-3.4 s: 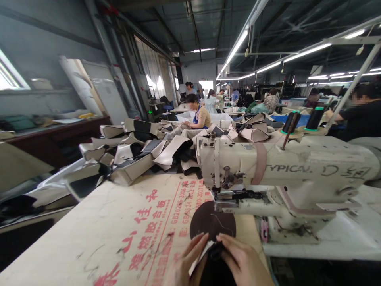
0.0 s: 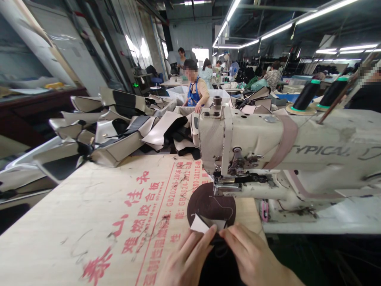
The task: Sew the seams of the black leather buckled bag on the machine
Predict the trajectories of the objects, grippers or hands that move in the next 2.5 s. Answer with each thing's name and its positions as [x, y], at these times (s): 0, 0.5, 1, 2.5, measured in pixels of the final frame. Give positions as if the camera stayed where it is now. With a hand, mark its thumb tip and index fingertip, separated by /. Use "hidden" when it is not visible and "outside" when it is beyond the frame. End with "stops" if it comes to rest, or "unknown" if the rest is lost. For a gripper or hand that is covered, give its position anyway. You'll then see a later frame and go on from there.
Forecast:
black leather bag piece: [218, 254] [218, 242] [218, 246] [205, 217]
right hand: [236, 247]/[218, 237] [235, 244]/[222, 233] [233, 243]/[220, 236] [216, 194]/[210, 193]

